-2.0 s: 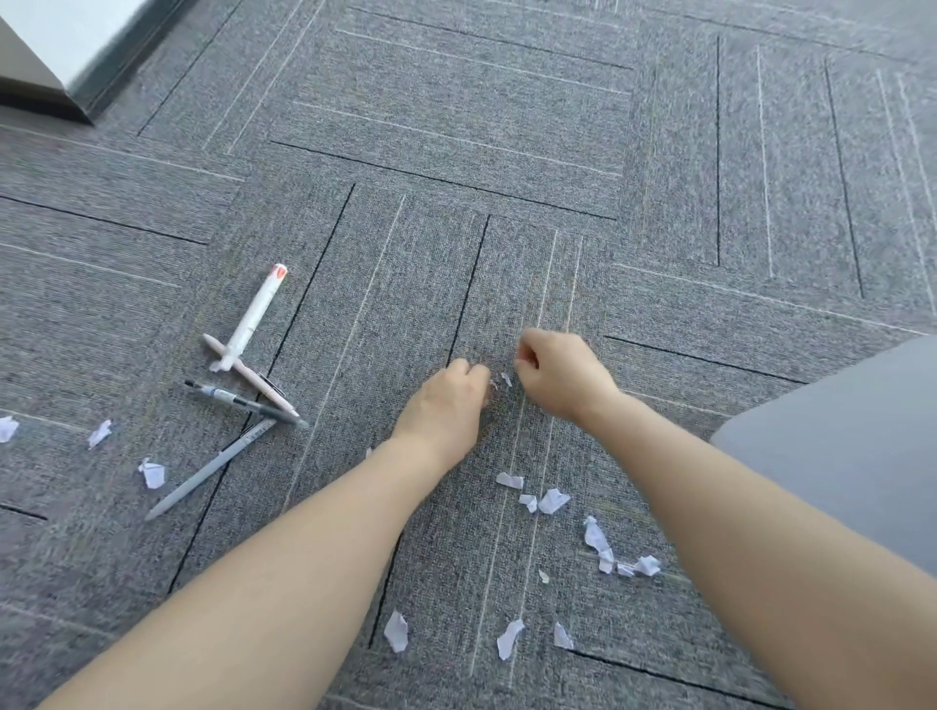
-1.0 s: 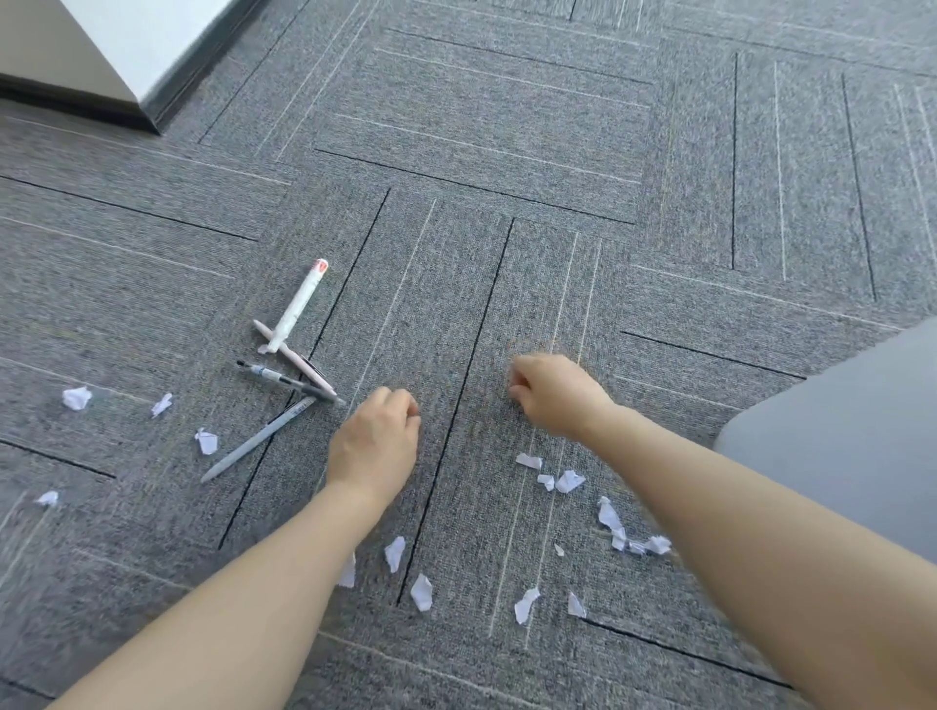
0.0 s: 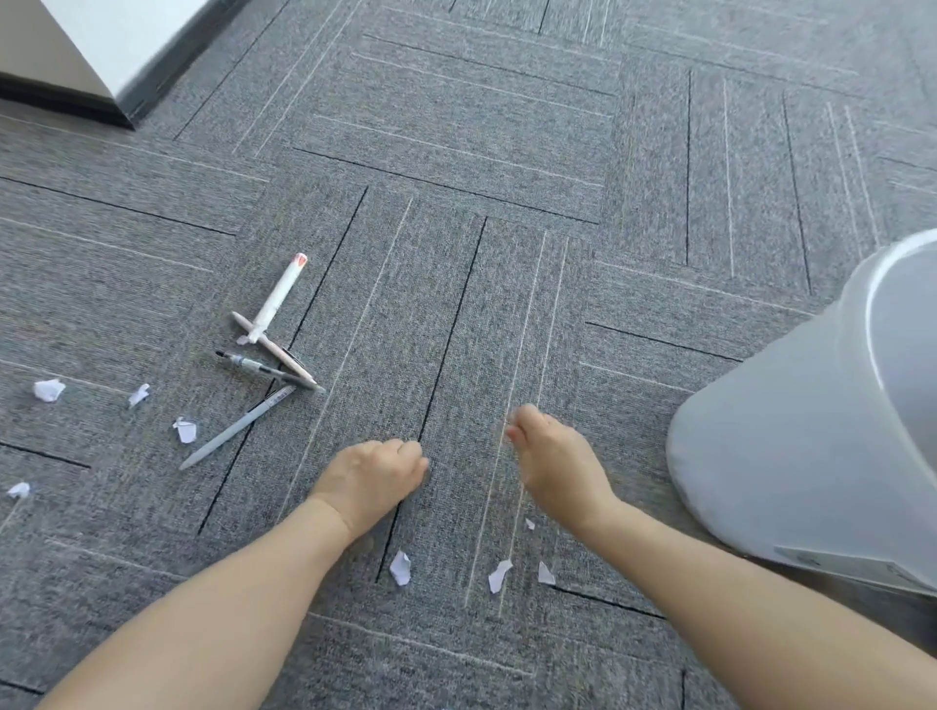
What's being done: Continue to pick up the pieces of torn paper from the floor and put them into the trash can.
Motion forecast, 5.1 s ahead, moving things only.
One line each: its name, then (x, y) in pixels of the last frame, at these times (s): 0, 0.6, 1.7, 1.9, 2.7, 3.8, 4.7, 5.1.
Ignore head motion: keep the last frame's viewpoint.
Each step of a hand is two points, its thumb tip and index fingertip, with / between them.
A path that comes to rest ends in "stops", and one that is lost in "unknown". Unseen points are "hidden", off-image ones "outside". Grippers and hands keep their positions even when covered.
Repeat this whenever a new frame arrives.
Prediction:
small torn paper bits: hidden hidden hidden hidden (547, 513) (608, 514) (636, 491) (614, 511)
left hand: (425, 450)/(401, 475) outside (434, 570)/(403, 522) (431, 531)/(397, 533) (372, 489)/(349, 500) (495, 548)/(525, 529) (451, 478)/(466, 465) (346, 502)/(334, 514)
right hand: (513, 425)/(521, 439) outside (558, 489)/(577, 486) (562, 485)/(581, 494) (560, 497)/(546, 500) (626, 511)/(618, 500) (626, 476)/(631, 481) (596, 509)/(621, 506)

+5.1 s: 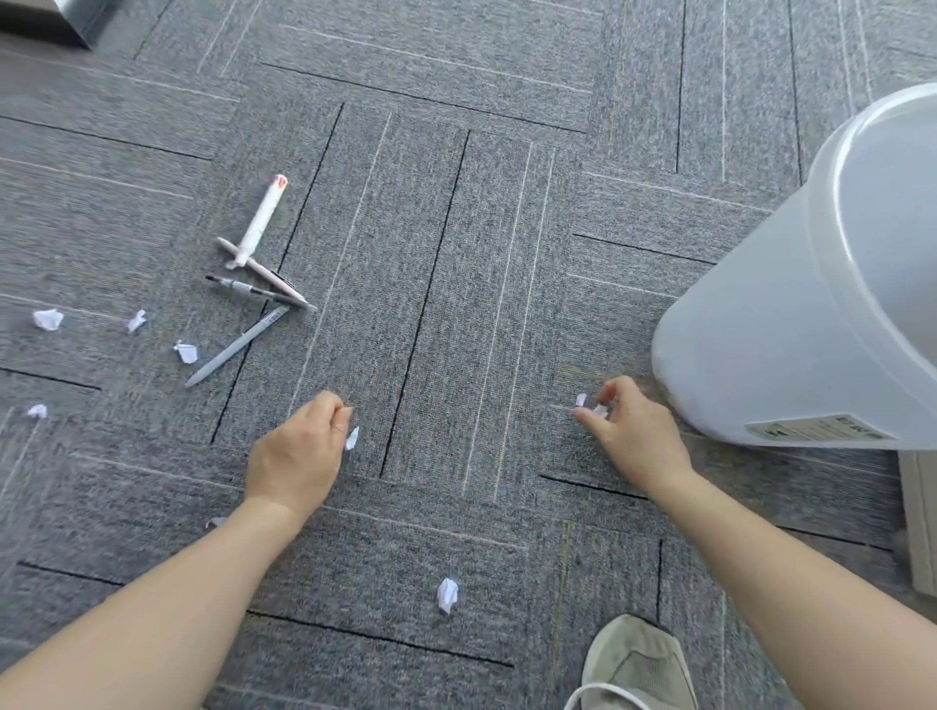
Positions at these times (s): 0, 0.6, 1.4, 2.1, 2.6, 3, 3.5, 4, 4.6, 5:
small torn paper bits: (597, 408) (593, 405) (577, 399) (807, 141) hidden hidden hidden hidden hidden hidden
small white paper scrap: (217, 523) (217, 523) (217, 523) hidden hidden hidden (252, 483) (243, 496) (244, 497) (222, 524)
left hand: (343, 407)/(334, 421) (359, 436)/(336, 434) (307, 436)/(302, 439) (695, 144)/(716, 169) outside (299, 368)/(313, 367) (266, 479)/(247, 471) (180, 516)/(202, 498) (235, 499)/(233, 499) (197, 514)/(196, 530)
right hand: (580, 408)/(604, 405) (582, 396)/(600, 399) (585, 389)/(582, 387) (842, 90)/(837, 115) outside (396, 391)/(380, 381) (299, 467)/(298, 456) (197, 341)/(192, 338) (178, 338)/(186, 337) (175, 316)/(159, 329)

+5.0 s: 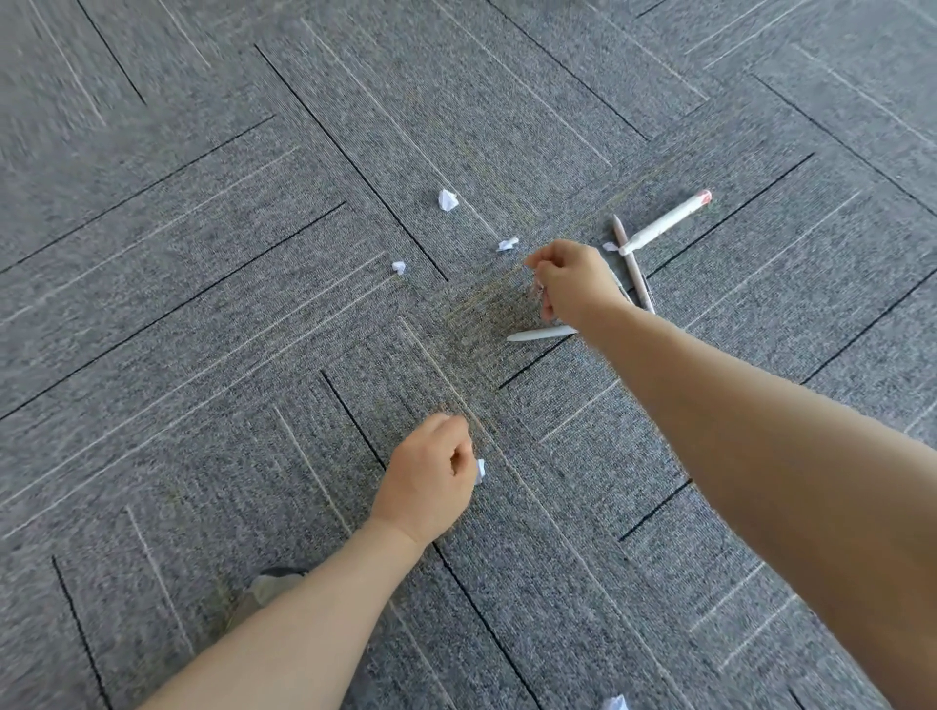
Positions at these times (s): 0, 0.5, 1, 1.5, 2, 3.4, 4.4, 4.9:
small white paper scrap: (479, 470) (448, 400) (419, 332) hidden hidden hidden hidden hidden
left hand: (462, 443)/(460, 460) (502, 469)/(485, 459) (398, 317)/(401, 334) (441, 301)/(411, 295) (357, 276)/(367, 256) (483, 302)/(490, 310) (627, 508)/(617, 510) outside
right hand: (550, 265)/(531, 268) (549, 259)/(526, 249) (514, 225)/(511, 234) (454, 206)/(453, 181) (554, 239)/(544, 250) (640, 256)/(628, 259) outside/(608, 675) outside

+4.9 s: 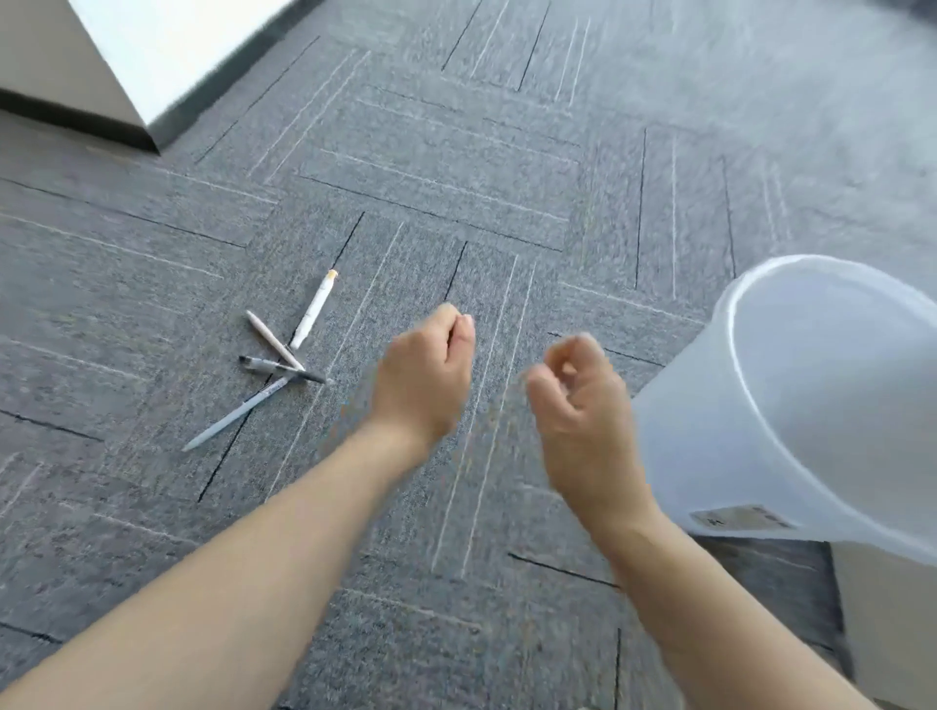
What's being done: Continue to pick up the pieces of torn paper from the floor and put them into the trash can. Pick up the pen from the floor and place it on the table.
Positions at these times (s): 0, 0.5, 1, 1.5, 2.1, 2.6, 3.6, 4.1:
white marker with red label: (315, 307) (315, 307) (315, 307) (403, 316) (363, 362) (444, 373) hidden hidden
pale pink pen: (275, 341) (275, 341) (275, 341) (275, 341) (312, 309) (354, 296) hidden hidden
black and clear pen: (284, 370) (284, 370) (284, 370) (284, 370) (255, 398) (229, 423) hidden hidden
gray-blue pen: (237, 414) (237, 414) (237, 414) (238, 357) (276, 376) (271, 430) hidden hidden
left hand: (464, 315)/(461, 354) (929, 304)/outside (301, 360)/(302, 344) (218, 372)/(215, 371) (259, 382)/(265, 367) (228, 445)/(252, 420) unknown
right hand: (533, 372)/(538, 384) outside (382, 317)/(367, 305) (309, 303)/(310, 308) (306, 321)/(313, 322) (343, 300)/(344, 307) unknown

